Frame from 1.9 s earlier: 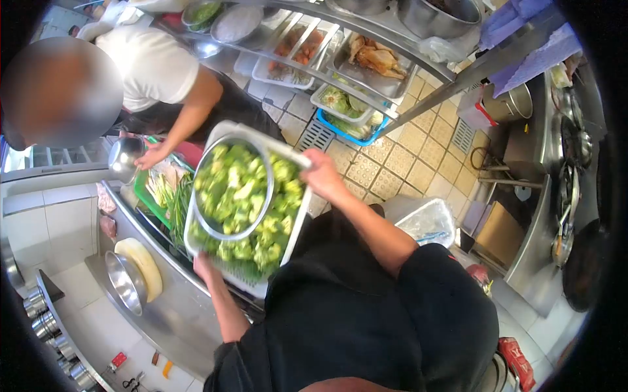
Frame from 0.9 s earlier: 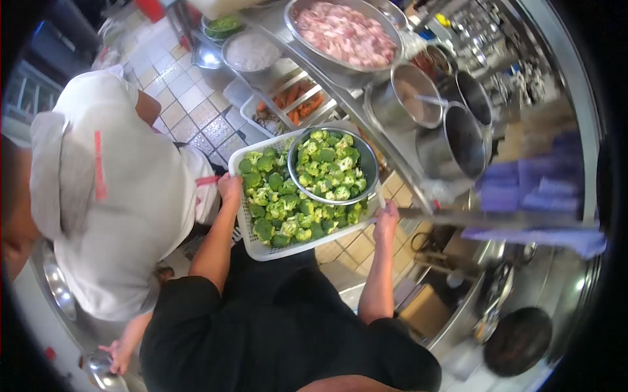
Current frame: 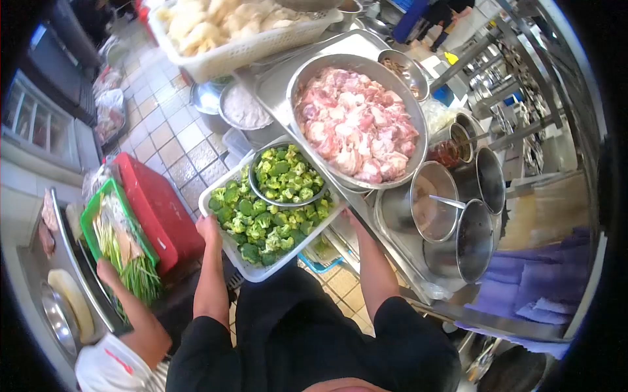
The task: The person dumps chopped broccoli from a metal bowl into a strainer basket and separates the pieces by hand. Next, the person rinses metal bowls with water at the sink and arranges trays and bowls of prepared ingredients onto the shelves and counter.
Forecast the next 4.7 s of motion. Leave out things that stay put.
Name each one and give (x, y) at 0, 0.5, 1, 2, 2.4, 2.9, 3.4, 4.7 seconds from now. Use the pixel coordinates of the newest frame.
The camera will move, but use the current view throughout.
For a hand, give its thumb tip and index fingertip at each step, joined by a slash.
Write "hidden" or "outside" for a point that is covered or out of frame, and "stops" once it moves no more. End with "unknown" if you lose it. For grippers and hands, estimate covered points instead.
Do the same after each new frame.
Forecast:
white strainer basket of broccoli: (270, 211) (276, 191) (286, 184) (290, 199) stops
metal bowl of broccoli: (289, 173) (292, 166) hidden hidden hidden (313, 188) (313, 188) hidden
metal bowl of raw meat: (357, 122) (357, 122) (357, 122) (348, 111) (347, 78) (348, 57) stops
small metal bowl of brown food: (403, 74) (403, 74) (403, 74) (416, 92) (427, 109) (419, 134) (419, 134) hidden
left hand: (213, 217)/(212, 213) (242, 192)/(240, 190) (259, 182)/(252, 173) (322, 198)/(300, 160) (319, 167)/(300, 128) (204, 304)/(203, 303) (247, 359)/(246, 361) outside
right hand: (344, 199)/(344, 196) (335, 213)/(337, 209) (278, 271)/(271, 253) (427, 130)/(428, 125) (431, 149)/(434, 138) (440, 136)/(437, 121) (419, 101)/(407, 78) (102, 330)/(108, 329)

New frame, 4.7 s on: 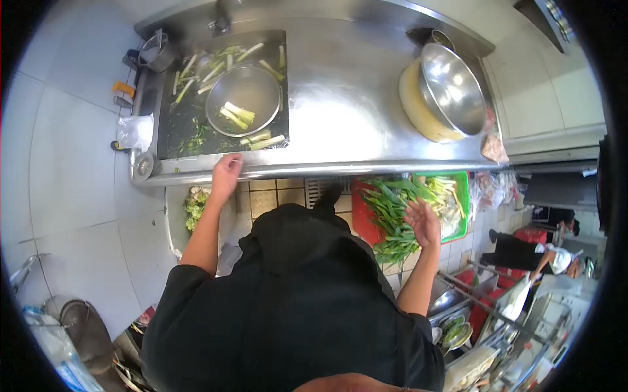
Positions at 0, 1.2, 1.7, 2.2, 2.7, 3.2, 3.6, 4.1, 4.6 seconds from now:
medium steel bowl: (243, 100) (238, 106) (200, 72) (308, 88) (320, 82) (306, 66) (294, 50) (280, 49) (260, 55)
curved metal faucet: (220, 16) (220, 16) (220, 16) (220, 16) (228, 17) (226, 19) (241, 0) stops
left hand: (240, 163)/(239, 157) (203, 117)/(201, 112) (164, 97)/(160, 77) (234, 52)/(239, 56) (212, 24)/(215, 24) (215, 28)/(209, 31) (269, 7)/(269, 10) (245, 66)/(246, 64) (219, 61)/(220, 68)
right hand: (427, 204)/(417, 199) (346, 134)/(340, 137) (305, 115)/(302, 119) (333, 117)/(331, 116) (336, 114)/(332, 115) (322, 92)/(318, 96) (308, 73)/(303, 76) (303, 66)/(304, 71) (271, 81)/(282, 78)

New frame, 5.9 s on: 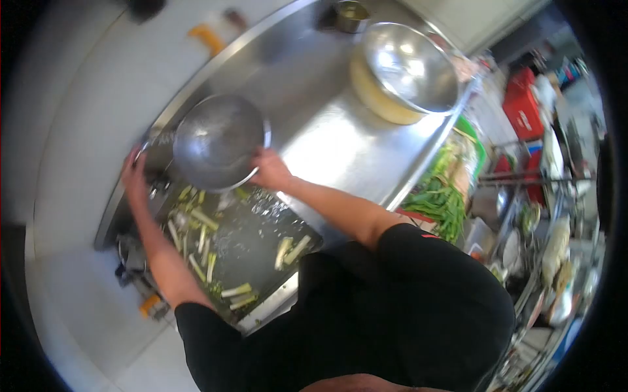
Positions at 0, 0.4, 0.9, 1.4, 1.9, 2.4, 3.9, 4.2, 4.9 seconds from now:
medium steel bowl: (222, 142) (225, 140) (216, 151) (227, 218) (215, 234) (220, 178) (229, 135) stops
large steel mixing bowl: (409, 69) (409, 69) (409, 69) (417, 78) (401, 126) (381, 120) (247, 257) (229, 248) (196, 267)
curved metal faucet: (142, 162) (153, 160) (146, 170) (146, 170) (146, 170) (146, 170) (146, 199) hidden hidden
left hand: (142, 154)/(138, 146) (143, 157)/(142, 150) (282, 249)/(278, 245) (262, 231)/(235, 243) (241, 255)/(240, 253) (237, 227)/(244, 218) (129, 202)/(147, 199) (172, 245)/(167, 243) (210, 311)/(201, 308)
right hand: (249, 179)/(252, 167) (258, 175)/(254, 165) (454, 114)/(427, 119) (437, 119)/(433, 120) (431, 176)/(423, 166) (416, 169)/(407, 164) (287, 247)/(281, 237) (266, 244)/(265, 244) (222, 233)/(220, 229)

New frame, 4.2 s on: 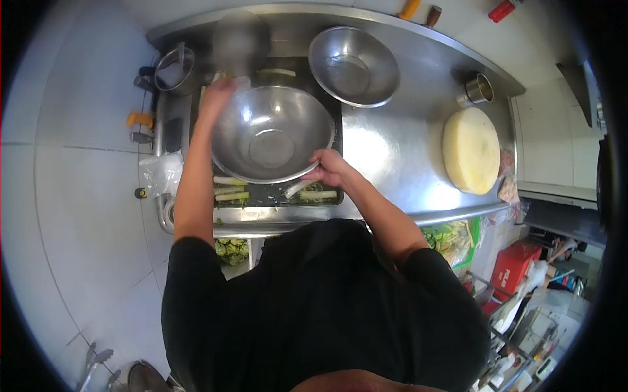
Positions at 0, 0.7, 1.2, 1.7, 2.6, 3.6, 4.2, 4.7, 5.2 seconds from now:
large steel mixing bowl: (272, 134) (224, 124) (261, 104) (388, 134) (347, 132) hidden hidden hidden hidden
left hand: (236, 85)/(227, 82) (194, 171)/(188, 162) (235, 121)/(241, 116) (294, 40)/(299, 40) (292, 238)/(255, 203) unknown
right hand: (311, 158)/(305, 158) (277, 120)/(275, 117) (327, 121)/(317, 87) (437, 180)/(446, 160) (423, 173)/(412, 164) (397, 203)/(389, 200) unknown

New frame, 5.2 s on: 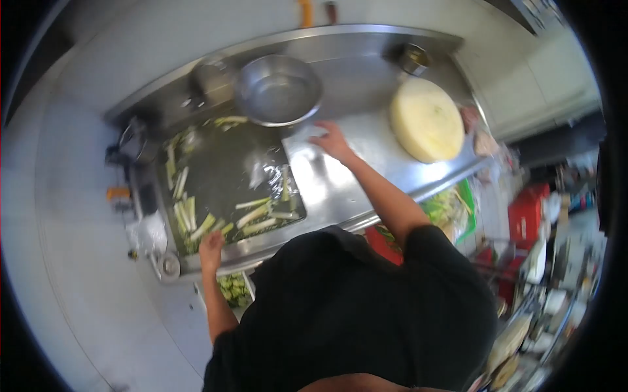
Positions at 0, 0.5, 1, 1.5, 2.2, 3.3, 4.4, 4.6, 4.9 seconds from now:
medium steel bowl: (279, 90) (280, 94) (328, 72) (340, 118) (373, 124) stops
small steel strainer bowl: hidden hidden hidden hidden hidden hidden (222, 199) (235, 197) (224, 181)
left hand: (218, 238)/(217, 233) (244, 233)/(243, 229) (305, 202)/(305, 198) (292, 183)/(277, 172) (240, 198)/(229, 188) (243, 204)/(239, 201) (207, 205)/(214, 202) (213, 187)/(219, 187) (206, 176)/(211, 176)
right hand: (310, 139)/(316, 125) (286, 124)/(295, 120) (360, 82)/(350, 89) (353, 155)/(364, 153) (360, 164)/(368, 156) (335, 203)/(348, 180) (341, 202)/(351, 182) stops

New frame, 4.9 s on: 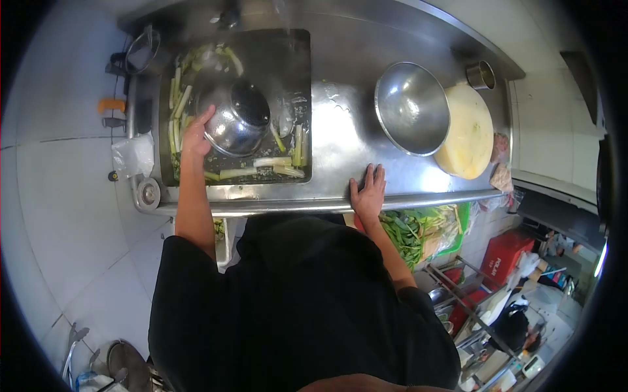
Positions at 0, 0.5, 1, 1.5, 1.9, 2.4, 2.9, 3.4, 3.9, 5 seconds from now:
medium steel bowl: (412, 109) (414, 109) (413, 146) (415, 149) (415, 149) (415, 149) (419, 122) (411, 69) (411, 69) hidden
small steel strainer bowl: (234, 117) (337, 65) (348, 62) (338, 61) (308, 35) (306, 31) (317, 64) (364, 147) (398, 167) hidden
left hand: (214, 107)/(220, 108) (323, 101)/(326, 93) (325, 92)/(333, 91) (319, 86)/(324, 84) (304, 70)/(305, 70) (300, 67)/(301, 61) (294, 83)/(295, 70) (329, 173)/(335, 173) (368, 191)/(380, 181) (444, 308)/(447, 305)
right hand: (354, 181)/(373, 166) (413, 141)/(402, 139) (409, 182)/(397, 176) (388, 250)/(382, 247) (357, 279)/(354, 279) (415, 206)/(403, 200) (392, 148)/(395, 145) (399, 186)/(393, 178) (374, 304)/(370, 301) outside

